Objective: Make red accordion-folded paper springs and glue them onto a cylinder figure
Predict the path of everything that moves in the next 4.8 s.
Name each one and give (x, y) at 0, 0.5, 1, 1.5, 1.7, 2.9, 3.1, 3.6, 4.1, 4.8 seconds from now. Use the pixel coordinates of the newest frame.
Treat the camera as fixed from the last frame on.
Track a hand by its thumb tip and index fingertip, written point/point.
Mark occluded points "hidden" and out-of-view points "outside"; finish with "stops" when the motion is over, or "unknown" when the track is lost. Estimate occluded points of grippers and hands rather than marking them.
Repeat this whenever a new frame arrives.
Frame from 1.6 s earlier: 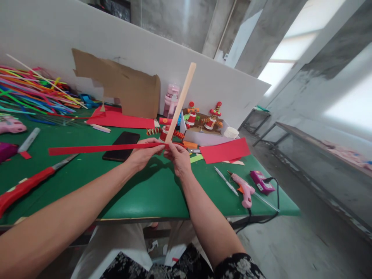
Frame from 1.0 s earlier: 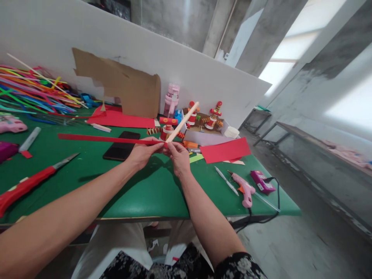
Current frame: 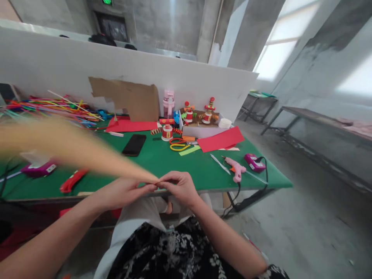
long red paper strip: (116, 212) (175, 193) (160, 207) (125, 236) (123, 236) (147, 200) (155, 193) (172, 201) (177, 209) (176, 211)
long tan paper strip: (87, 153) (131, 142) (131, 151) (147, 245) (163, 247) hidden hidden (215, 161) (218, 166) (223, 173)
left hand: (157, 185)/(157, 192) (180, 196)/(177, 205) (172, 192)/(169, 193) (169, 196)/(172, 195) (170, 196)/(174, 194) (180, 163)/(174, 170) (179, 169)/(175, 173) (169, 162)/(165, 163) (177, 164)/(173, 167) (175, 168)/(172, 170)
right hand: (157, 182)/(157, 183) (176, 193)/(176, 194) (173, 193)/(173, 195) (172, 192)/(174, 198) (173, 192)/(175, 197) (178, 164)/(177, 166) (177, 167)/(175, 170) (171, 173)/(171, 166) (174, 162)/(174, 162) (174, 170)/(174, 173)

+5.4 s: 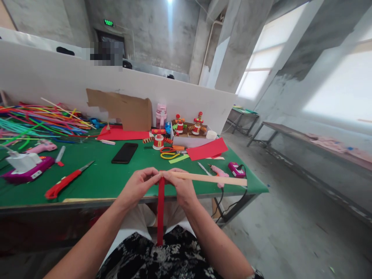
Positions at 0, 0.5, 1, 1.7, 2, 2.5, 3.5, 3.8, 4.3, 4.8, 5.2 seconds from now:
long red paper strip: (160, 210) (163, 211) (164, 190) (159, 180) (159, 184) (149, 177) (146, 123) (152, 127) (158, 126) (157, 125) (146, 129)
long tan paper strip: (204, 178) (198, 170) (196, 155) (181, 149) (180, 151) (182, 151) (181, 147) (182, 147) (181, 150) (181, 148) (183, 146)
left hand: (164, 174)/(161, 181) (162, 174)/(159, 183) (157, 160)/(156, 166) (155, 149)/(159, 147) (157, 152)/(161, 151) (157, 150)/(158, 151) (158, 148)/(154, 148) (156, 146)/(153, 145) (160, 150)/(157, 153) stops
right hand: (161, 172)/(164, 176) (161, 175)/(160, 176) (165, 155)/(166, 156) (160, 148)/(162, 149) (159, 150)/(161, 149) (159, 151)/(160, 150) (155, 150)/(157, 151) (155, 149)/(158, 151) (157, 149)/(160, 150) (156, 149)/(159, 150) (155, 153)/(158, 153)

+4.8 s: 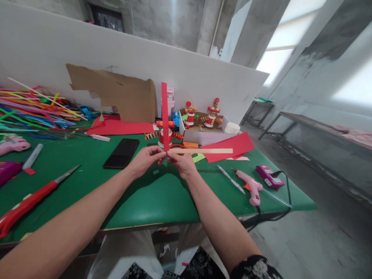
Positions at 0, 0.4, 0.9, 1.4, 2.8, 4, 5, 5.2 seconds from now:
long red paper strip: (165, 117) (149, 122) (137, 122) (141, 122) (156, 116) (147, 117) (173, 118) (182, 125)
long tan paper strip: (201, 151) (202, 147) (185, 135) (195, 135) (196, 145) (127, 180) (119, 144) (131, 125)
left hand: (168, 153)/(164, 156) (168, 155)/(162, 156) (165, 150)/(161, 153) (166, 151)/(161, 154) (168, 155)/(163, 158) (166, 152)/(160, 153) (167, 152)/(165, 148) (169, 155)/(169, 149)

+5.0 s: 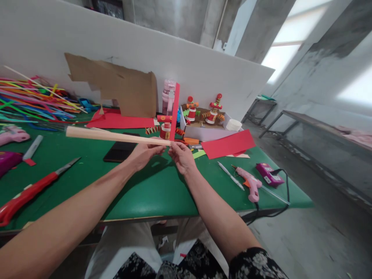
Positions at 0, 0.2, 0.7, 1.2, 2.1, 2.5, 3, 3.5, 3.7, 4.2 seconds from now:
long red paper strip: (175, 112) (184, 120) (192, 118) (186, 119) (192, 121) (188, 119) (190, 117) (194, 118) (194, 119) (197, 119)
long tan paper strip: (119, 137) (131, 118) (127, 122) (124, 125) (137, 120) (124, 126) (126, 125) (137, 128) stops
left hand: (168, 147)/(166, 143) (170, 150)/(170, 144) (169, 147)/(165, 146) (165, 146)/(162, 148) (169, 146)/(165, 148) (166, 144)/(163, 144) (162, 140)/(160, 140) (139, 125)/(134, 125) (124, 117)/(117, 118) (78, 91)/(74, 91)

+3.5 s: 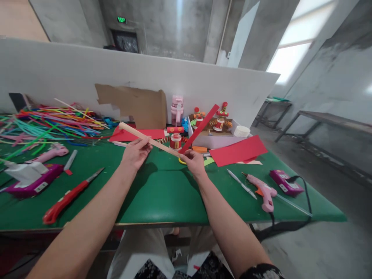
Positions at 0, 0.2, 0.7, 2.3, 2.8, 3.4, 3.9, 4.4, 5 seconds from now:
long red paper strip: (199, 129) (200, 129) (202, 129) (205, 130) (208, 134) (200, 127) (199, 128) (203, 137) (205, 140)
long tan paper strip: (150, 140) (151, 141) (150, 139) (157, 137) (162, 127) (152, 134) (148, 137) (155, 131) (163, 128)
left hand: (151, 138)/(147, 138) (139, 132)/(134, 133) (106, 115)/(103, 115) (102, 109)/(101, 111) (177, 159)/(174, 154) (182, 153)/(177, 153) stops

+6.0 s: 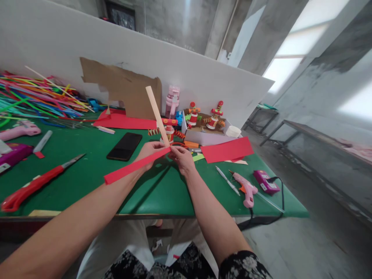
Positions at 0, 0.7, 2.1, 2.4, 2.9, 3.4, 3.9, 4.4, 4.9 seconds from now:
long red paper strip: (138, 164) (140, 163) (132, 143) (132, 146) (158, 129) (149, 174) (146, 179) (150, 179) (150, 178)
long tan paper strip: (158, 115) (161, 118) (183, 115) (180, 114) (203, 114) (147, 118) (132, 125) (135, 122) (197, 158)
left hand: (171, 148)/(167, 149) (172, 148)/(169, 147) (173, 145)/(168, 146) (172, 146)/(167, 148) (138, 123)/(135, 125) (161, 143)/(161, 141) (172, 148)/(168, 145) (170, 145)/(168, 145) (171, 149)/(173, 148)
right hand: (169, 146)/(171, 148) (171, 144)/(171, 146) (170, 145)/(171, 146) (169, 146)/(171, 147) (185, 139)/(187, 141) (173, 144)/(176, 144) (168, 146)/(170, 144) (170, 145)/(171, 146) (172, 145)/(173, 146)

